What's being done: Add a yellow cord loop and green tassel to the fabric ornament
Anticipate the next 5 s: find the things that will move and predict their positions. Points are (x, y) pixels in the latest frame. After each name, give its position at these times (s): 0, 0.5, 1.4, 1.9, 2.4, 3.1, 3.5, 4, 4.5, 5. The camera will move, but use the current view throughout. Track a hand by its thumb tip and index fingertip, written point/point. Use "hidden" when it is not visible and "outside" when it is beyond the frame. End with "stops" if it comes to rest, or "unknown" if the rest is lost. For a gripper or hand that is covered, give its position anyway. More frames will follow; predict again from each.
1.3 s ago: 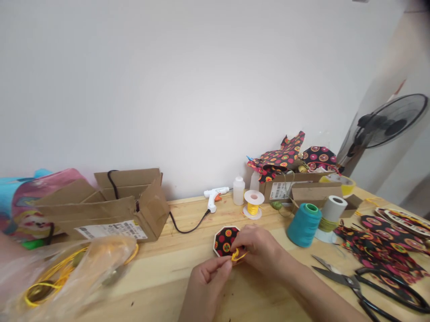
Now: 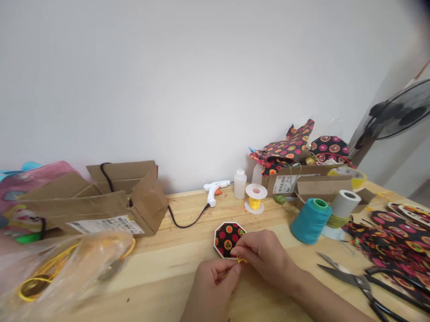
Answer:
yellow knotted cord: (240, 260) (239, 257) (237, 256) (229, 257) (233, 253) (231, 254) (228, 254) (233, 256) (231, 255) (234, 257)
left hand: (244, 264)/(250, 280) (235, 253)/(236, 254) (232, 254)/(230, 261) (233, 259)/(235, 262) (232, 251)/(233, 263) (229, 253)/(222, 243) (234, 257)/(227, 247) (230, 258)/(225, 248) (233, 257)/(230, 252) (233, 258)/(233, 255)
right hand: (232, 249)/(240, 259) (236, 240)/(239, 249) (240, 229)/(246, 255) (231, 261)/(223, 259) (235, 256)/(227, 255) (233, 259)/(228, 259) (236, 257)/(229, 261) (241, 272)/(239, 259) (234, 257)/(233, 260) (237, 239)/(237, 246)

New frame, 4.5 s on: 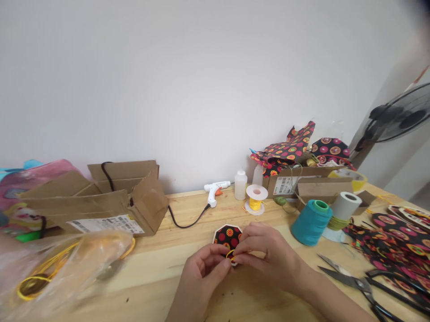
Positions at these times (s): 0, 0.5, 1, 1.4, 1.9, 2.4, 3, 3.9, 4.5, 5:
yellow knotted cord: (231, 256) (235, 257) (235, 254) (234, 257) (234, 265) (235, 266) (235, 265) (222, 258) (222, 257) (231, 261)
octagonal patterned fabric ornament: (228, 241) (228, 241) (228, 241) (228, 241) (228, 241) (228, 241) (228, 241) (226, 259) (222, 251) (230, 243)
left hand: (233, 258)/(231, 253) (233, 259)/(233, 255) (230, 254)/(233, 253) (232, 257)/(236, 261) (237, 266)/(238, 263) (233, 262)/(237, 261) (236, 261)/(236, 266) (225, 247)/(221, 255) (221, 245)/(219, 257) (231, 259)/(232, 270)
right hand: (234, 258)/(233, 261) (238, 240)/(238, 247) (242, 233)/(242, 240) (242, 230)/(244, 241) (238, 238)/(239, 247) (241, 230)/(242, 239) (244, 227)/(245, 239) (257, 208)/(249, 216) (227, 268)/(221, 266) (248, 259)/(225, 247)

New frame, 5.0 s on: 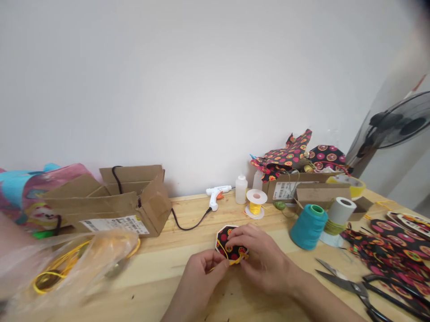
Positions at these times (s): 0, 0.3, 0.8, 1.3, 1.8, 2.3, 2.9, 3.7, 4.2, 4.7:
yellow knotted cord: (232, 261) (237, 269) (231, 262) (227, 259) (221, 255) (226, 256) (228, 255) (230, 258) (234, 256) (234, 259)
left hand: (232, 260)/(232, 270) (238, 274)/(242, 285) (234, 258)/(231, 275) (231, 264)/(236, 265) (229, 257)/(233, 265) (232, 255)/(236, 258) (230, 259)/(226, 240) (229, 257)/(227, 247) (232, 258)/(231, 256) (232, 258)/(235, 258)
right hand: (248, 260)/(226, 247) (241, 263)/(227, 264) (237, 259)/(235, 277) (234, 265)/(222, 265) (235, 275)/(219, 261) (236, 264)/(230, 268) (235, 261)/(230, 265) (237, 258)/(236, 263) (244, 240)/(244, 247) (240, 239)/(239, 249)

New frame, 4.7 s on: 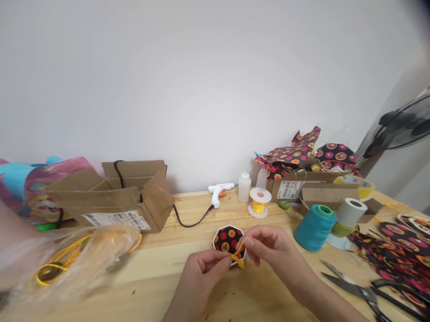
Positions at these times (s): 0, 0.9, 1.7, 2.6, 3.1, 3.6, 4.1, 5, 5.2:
yellow knotted cord: (236, 258) (231, 257) (235, 260) (230, 258) (236, 258) (233, 256) stops
left hand: (235, 257)/(237, 257) (232, 253)/(234, 257) (230, 252)/(231, 254) (235, 260)/(240, 255) (237, 255)/(240, 263) (233, 255)/(235, 269) (228, 252)/(226, 251) (230, 255)/(227, 234) (232, 257)/(229, 235)
right hand: (244, 237)/(242, 248) (251, 226)/(250, 235) (251, 272)/(246, 281) (229, 270)/(231, 268) (231, 274)/(231, 261) (232, 266)/(230, 262) (234, 260)/(232, 267) (240, 251)/(240, 262) (240, 251)/(240, 251)

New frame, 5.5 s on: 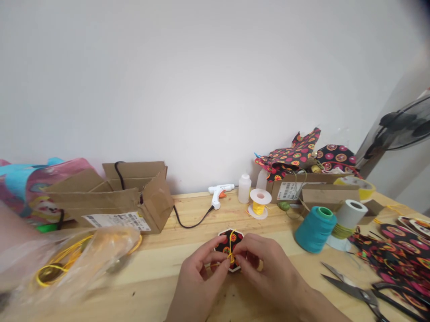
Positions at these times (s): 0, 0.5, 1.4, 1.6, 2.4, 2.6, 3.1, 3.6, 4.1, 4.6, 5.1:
yellow knotted cord: (231, 257) (230, 256) (232, 254) (232, 257) (236, 255) (237, 254) (238, 256) (236, 257) (242, 266) (243, 268) (237, 267)
octagonal patterned fabric ornament: (230, 249) (230, 249) (230, 249) (230, 249) (230, 249) (230, 249) (230, 249) (230, 249) (230, 249) (233, 258) (233, 266)
left hand: (231, 257)/(228, 235) (233, 259)/(231, 241) (230, 257)/(230, 245) (231, 259)/(232, 249) (233, 257)/(238, 257) (230, 252)/(233, 251) (234, 258)/(238, 256) (231, 255)/(234, 253) (239, 268)/(244, 266) (241, 267)/(246, 266) (238, 266)/(240, 267)
right hand: (241, 257)/(235, 261) (241, 263)/(238, 271) (232, 259)/(231, 246) (237, 256)/(236, 260) (245, 251)/(245, 258) (247, 247)/(246, 252) (246, 244)/(246, 250) (243, 248)/(244, 255) (242, 244)/(241, 252) (241, 245)/(241, 251) (242, 242)/(241, 247)

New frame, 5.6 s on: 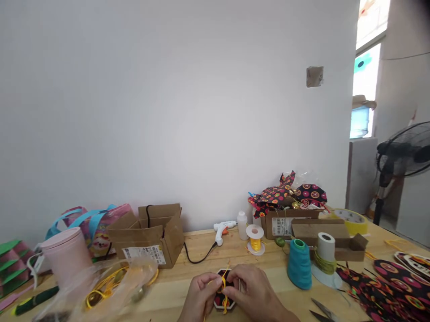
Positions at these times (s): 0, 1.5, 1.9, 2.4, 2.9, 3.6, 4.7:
yellow knotted cord: (224, 282) (227, 285) (229, 286) (227, 284) (230, 283) (235, 292) (224, 288)
octagonal patterned fabric ornament: (224, 290) (222, 280) (224, 278) (224, 278) (224, 278) (230, 280) (226, 279)
left hand: (223, 274)/(226, 283) (230, 285)/(232, 288) (227, 282)/(233, 284) (228, 283)/(233, 286) (230, 289)/(235, 292) (233, 291)/(236, 290) (225, 285)/(230, 305)
right hand: (226, 289)/(229, 285) (222, 272)/(227, 282) (230, 268)/(229, 273) (229, 268)/(232, 280) (233, 269)/(231, 283) (234, 272)/(237, 285) (226, 295)/(219, 292)

